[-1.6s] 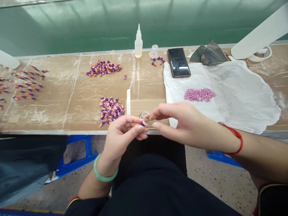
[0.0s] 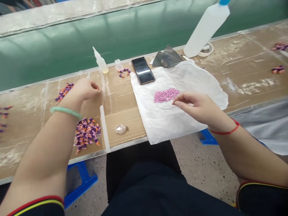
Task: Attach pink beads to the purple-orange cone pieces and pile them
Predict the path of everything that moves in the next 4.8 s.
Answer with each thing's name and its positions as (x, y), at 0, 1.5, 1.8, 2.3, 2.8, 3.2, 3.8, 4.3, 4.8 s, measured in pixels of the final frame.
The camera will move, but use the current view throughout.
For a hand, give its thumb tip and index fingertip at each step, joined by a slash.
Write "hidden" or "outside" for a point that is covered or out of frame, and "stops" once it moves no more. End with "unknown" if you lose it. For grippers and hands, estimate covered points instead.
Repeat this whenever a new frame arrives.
purple-orange cone piece: hidden (155, 130) (157, 132) (154, 137) (150, 137) (124, 136) (114, 144) (112, 143) (107, 145)
small pink bead: hidden hidden hidden (156, 133) (151, 134) (137, 128) hidden hidden (110, 139)
left hand: (100, 93)/(99, 93) (154, 128)/(153, 133) (157, 130)/(157, 134) (155, 134)/(152, 139) (151, 135)/(148, 141) (119, 136)/(119, 134) (107, 146)/(112, 146) (104, 145)/(109, 145) (99, 150)/(104, 147)
right hand: (174, 103)/(173, 106) (164, 115)/(164, 121) (161, 125)/(161, 133) (159, 131)/(161, 138) (155, 134)/(156, 139) (140, 127)/(143, 132) (123, 126)/(126, 128) (122, 128)/(125, 128) (110, 139)/(116, 141)

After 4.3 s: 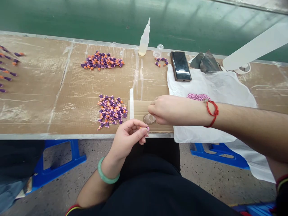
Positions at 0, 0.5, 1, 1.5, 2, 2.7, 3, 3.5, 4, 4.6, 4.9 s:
purple-orange cone piece: (148, 129) (152, 129) (159, 134) (160, 134) (159, 131) hidden hidden hidden hidden hidden hidden
purple-orange cone piece: hidden hidden hidden hidden hidden hidden hidden hidden hidden (156, 97) (156, 107)
small pink bead: hidden (158, 124) (162, 133) (162, 134) hidden hidden hidden hidden hidden hidden hidden
left hand: (150, 128)/(146, 130) (158, 132)/(149, 130) (164, 138)/(155, 135) (166, 139)/(158, 134) (164, 134)/(157, 131) (123, 113)/(120, 115) (116, 75)/(115, 77) (122, 65)/(123, 65) unknown
right hand: (155, 116)/(160, 118) (159, 124)/(165, 127) (164, 135)/(170, 137) (164, 136)/(172, 139) (161, 133)/(174, 135) (187, 109)/(183, 114) (197, 105)/(190, 112) (224, 103)/(215, 107) (214, 105)/(210, 107) (210, 109)/(206, 112) (212, 110)/(208, 112)

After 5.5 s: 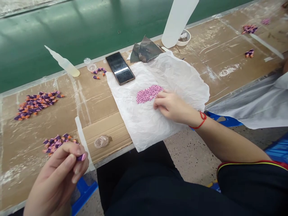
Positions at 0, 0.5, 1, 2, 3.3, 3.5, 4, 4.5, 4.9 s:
purple-orange cone piece: (81, 158) (81, 162) (108, 167) (135, 145) (91, 168) (84, 168) (64, 186) (70, 184) (68, 185)
small pink bead: hidden hidden hidden (137, 138) hidden hidden (76, 176) (76, 178) hidden
left hand: (78, 150)/(79, 155) (78, 156)/(80, 162) (102, 162)/(104, 167) (136, 141)/(137, 147) (95, 169)/(92, 170) (88, 170)/(84, 172) (64, 190)/(66, 187) (66, 191)/(68, 188) (63, 194)/(67, 190)
right hand: (160, 104)/(157, 110) (160, 107)/(158, 109) (157, 106)/(157, 110) (141, 136)/(142, 142) (104, 140)/(108, 142) (99, 144)/(103, 146) (75, 178)/(84, 180) (80, 177)/(83, 184) (79, 178)/(83, 189)

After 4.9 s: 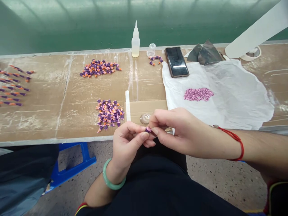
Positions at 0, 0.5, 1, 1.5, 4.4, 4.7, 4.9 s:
left hand: (151, 133)/(145, 134) (157, 129)/(147, 130) (116, 101)/(112, 102) (116, 72)/(116, 73) unknown
right hand: (156, 130)/(161, 138) (159, 125)/(163, 130) (200, 102)/(195, 105) (223, 95)/(216, 98) (208, 103)/(210, 106) (209, 104)/(213, 107) (223, 108)/(223, 114)

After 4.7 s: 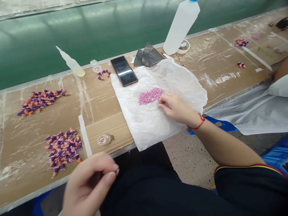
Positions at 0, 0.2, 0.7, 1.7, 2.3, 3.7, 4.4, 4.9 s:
purple-orange cone piece: hidden (137, 147) (138, 150) (130, 153) (126, 155) (86, 164) (79, 164) (64, 184)
small pink bead: hidden (155, 116) (145, 135) (139, 147) (139, 149) hidden hidden (75, 175)
right hand: (159, 106)/(162, 108) (154, 117)/(158, 121) (145, 136)/(147, 138) (140, 148)/(142, 150) (142, 148)/(142, 155) (107, 139)/(105, 142) (101, 143)/(102, 146) (78, 176)/(79, 181)

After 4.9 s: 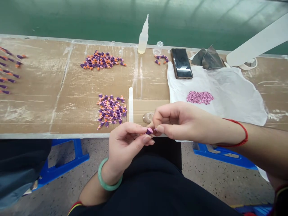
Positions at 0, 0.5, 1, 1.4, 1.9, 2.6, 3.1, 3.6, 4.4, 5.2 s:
purple-orange cone piece: (149, 131) (152, 133) (154, 132) (133, 124) hidden hidden hidden hidden hidden hidden
left hand: (152, 136)/(146, 133) (155, 138)/(149, 136) (158, 137)/(150, 135) (135, 128)/(131, 124) (110, 111)/(106, 106) (110, 112)/(104, 102) (108, 112)/(101, 104) (173, 117)/(175, 117) (209, 125)/(209, 132) (249, 130)/(210, 134)
right hand: (158, 131)/(163, 134) (158, 134)/(161, 139) (158, 134)/(162, 142) (188, 110)/(183, 112) (194, 102)/(191, 103) (193, 102)/(193, 106) (191, 102)/(192, 108) (229, 110)/(219, 117) (210, 128)/(200, 132) (217, 128)/(222, 129)

